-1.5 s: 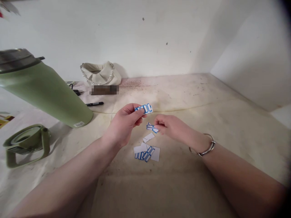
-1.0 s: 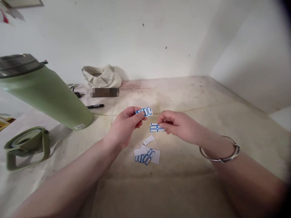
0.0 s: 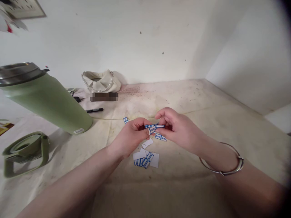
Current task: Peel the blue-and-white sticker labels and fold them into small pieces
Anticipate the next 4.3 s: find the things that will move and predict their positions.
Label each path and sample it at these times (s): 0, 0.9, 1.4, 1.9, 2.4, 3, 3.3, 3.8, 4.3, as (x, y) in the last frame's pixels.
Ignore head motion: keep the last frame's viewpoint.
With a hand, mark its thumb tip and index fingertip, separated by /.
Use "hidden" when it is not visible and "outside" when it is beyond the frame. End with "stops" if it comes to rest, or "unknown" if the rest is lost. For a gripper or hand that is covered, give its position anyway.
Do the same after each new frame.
stack of blue-and-white labels: (151, 129) (156, 127) (146, 117) (147, 120) (153, 128) (156, 127) (155, 126) (142, 114) (144, 116)
blue-bordered label piece: (161, 137) (159, 137) (159, 136) (160, 136) (156, 127) hidden hidden hidden hidden
left hand: (156, 131)/(154, 131) (154, 127)/(153, 126) (147, 119)/(143, 120) (148, 122)/(146, 122) (155, 131)/(154, 130) (156, 128)/(154, 128) (155, 128)/(153, 127) (143, 116)/(141, 116) (145, 118)/(142, 118)
right hand: (157, 130)/(156, 121) (155, 133)/(149, 125) (161, 136)/(162, 132) (165, 138)/(167, 139) (158, 130)/(162, 128) (156, 132)/(155, 126) (155, 132)/(150, 126) (151, 141)/(149, 135) (149, 147)/(149, 143)

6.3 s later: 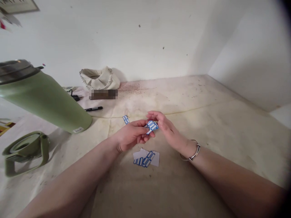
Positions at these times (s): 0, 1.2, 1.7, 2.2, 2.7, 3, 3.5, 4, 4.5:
stack of blue-and-white labels: (152, 126) (151, 122) stops
blue-bordered label piece: (126, 119) (126, 122) (144, 120) hidden hidden hidden hidden hidden hidden
left hand: (153, 130)/(153, 128) (127, 119)/(124, 119) (146, 122)/(141, 121) (147, 124)/(142, 126) (148, 122)/(144, 111) (156, 134)/(157, 113) (155, 131)/(156, 118) (150, 125)/(152, 117) (146, 119)/(144, 121)
right hand: (158, 121)/(149, 114) (152, 123)/(154, 126) (152, 122)/(154, 124) (150, 128)/(151, 128) (149, 124)/(152, 127) (150, 127)/(149, 126) (150, 127)/(150, 128) (149, 127)/(148, 129) (148, 132)/(148, 115)

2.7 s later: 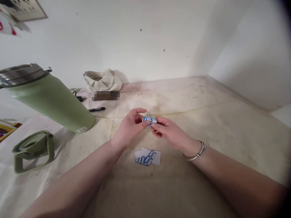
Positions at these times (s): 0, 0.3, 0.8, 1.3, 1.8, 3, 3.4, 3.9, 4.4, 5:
stack of blue-and-white labels: (150, 121) (150, 122) (149, 122) (149, 121) (150, 121) (144, 117) (147, 120) (149, 126) stops
white label piece: (140, 154) (140, 154) (140, 154) (140, 154) (140, 154) (144, 144) (146, 140) (149, 125) hidden hidden
left hand: (150, 121)/(146, 111) (157, 132)/(158, 113) (156, 130)/(157, 117) (151, 124)/(154, 117) (148, 119)/(145, 120) (142, 117)/(140, 118) (146, 121)/(144, 120) (151, 125)/(148, 125) (151, 124)/(149, 124) (151, 126)/(152, 124)
right hand: (151, 124)/(153, 127) (151, 126)/(150, 126) (151, 126)/(151, 127) (150, 126)/(150, 128) (149, 131)/(149, 115) (147, 146)/(150, 148) (151, 139)/(150, 142) (156, 125)/(152, 126) stops

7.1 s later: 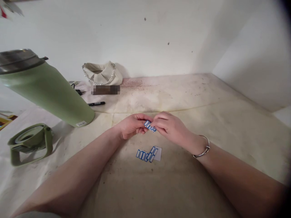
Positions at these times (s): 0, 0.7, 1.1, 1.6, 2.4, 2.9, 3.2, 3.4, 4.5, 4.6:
stack of blue-and-white labels: (151, 127) (151, 127) (151, 122) (152, 123) (148, 118) (146, 115) (148, 126) (148, 126) (150, 124) (151, 123)
blue-bordered label sheet: (152, 154) (152, 154) (152, 154) (152, 154) (152, 154) (152, 150) (150, 132) (151, 130) hidden hidden
left hand: (152, 126)/(153, 122) (151, 121)/(153, 122) (151, 120)/(151, 117) (148, 123)/(149, 123) (146, 120)/(147, 119) (145, 118)/(145, 117) (152, 129)/(151, 128) (150, 128)/(151, 128) (150, 125)/(150, 126) (150, 125)/(151, 125)
right hand: (155, 125)/(151, 127) (156, 124)/(152, 127) (153, 121)/(155, 126) (157, 123)/(155, 118) (156, 130)/(156, 130) (157, 150)/(158, 151) (155, 132)/(155, 134) (155, 129)/(157, 131) (155, 127)/(154, 123) (155, 125)/(154, 126)

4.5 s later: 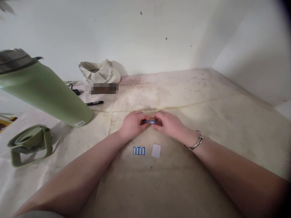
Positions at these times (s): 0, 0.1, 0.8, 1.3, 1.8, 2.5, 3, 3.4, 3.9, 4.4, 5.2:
stack of blue-and-white labels: (149, 122) (150, 121) (145, 109) (146, 110) (146, 110) (150, 117) (150, 114) (150, 114) (150, 114) (152, 121) (151, 116)
left hand: (148, 123)/(149, 124) (149, 123)/(150, 123) (143, 111)/(142, 112) (144, 111)/(143, 113) (144, 111)/(143, 113) (154, 120)/(151, 120) (151, 117)/(150, 117) (151, 117)/(151, 117) (149, 113)/(150, 117) (151, 122)/(153, 121) (149, 118)/(149, 118)
right hand: (154, 124)/(152, 121) (154, 123)/(153, 123) (156, 132)/(156, 128) (161, 152)/(157, 150) (158, 150)/(159, 153) (150, 122)/(150, 127) (154, 119)/(149, 120) (154, 120)/(149, 120) (153, 121)/(149, 123) (156, 112)/(156, 109) (153, 118)/(154, 120)

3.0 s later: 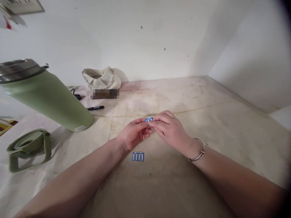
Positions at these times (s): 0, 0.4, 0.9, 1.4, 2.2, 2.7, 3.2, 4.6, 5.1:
stack of blue-and-white labels: (149, 120) (149, 120) (150, 120) (152, 126) (151, 122) (152, 125) (151, 126) (146, 125) (148, 128)
left hand: (151, 123)/(150, 122) (150, 123)/(151, 123) (148, 119)/(149, 123) (150, 127)/(152, 126) (148, 123)/(149, 123) (148, 126)/(153, 122) (146, 128)/(147, 127) (143, 115)/(151, 128) (150, 125)/(147, 128)
right hand: (154, 125)/(148, 126) (154, 125)/(149, 125) (152, 127)/(148, 129) (155, 118)/(155, 115) (153, 124)/(154, 126) (151, 128)/(146, 124) (155, 129)/(154, 123) (153, 125)/(150, 127) (154, 126)/(149, 127)

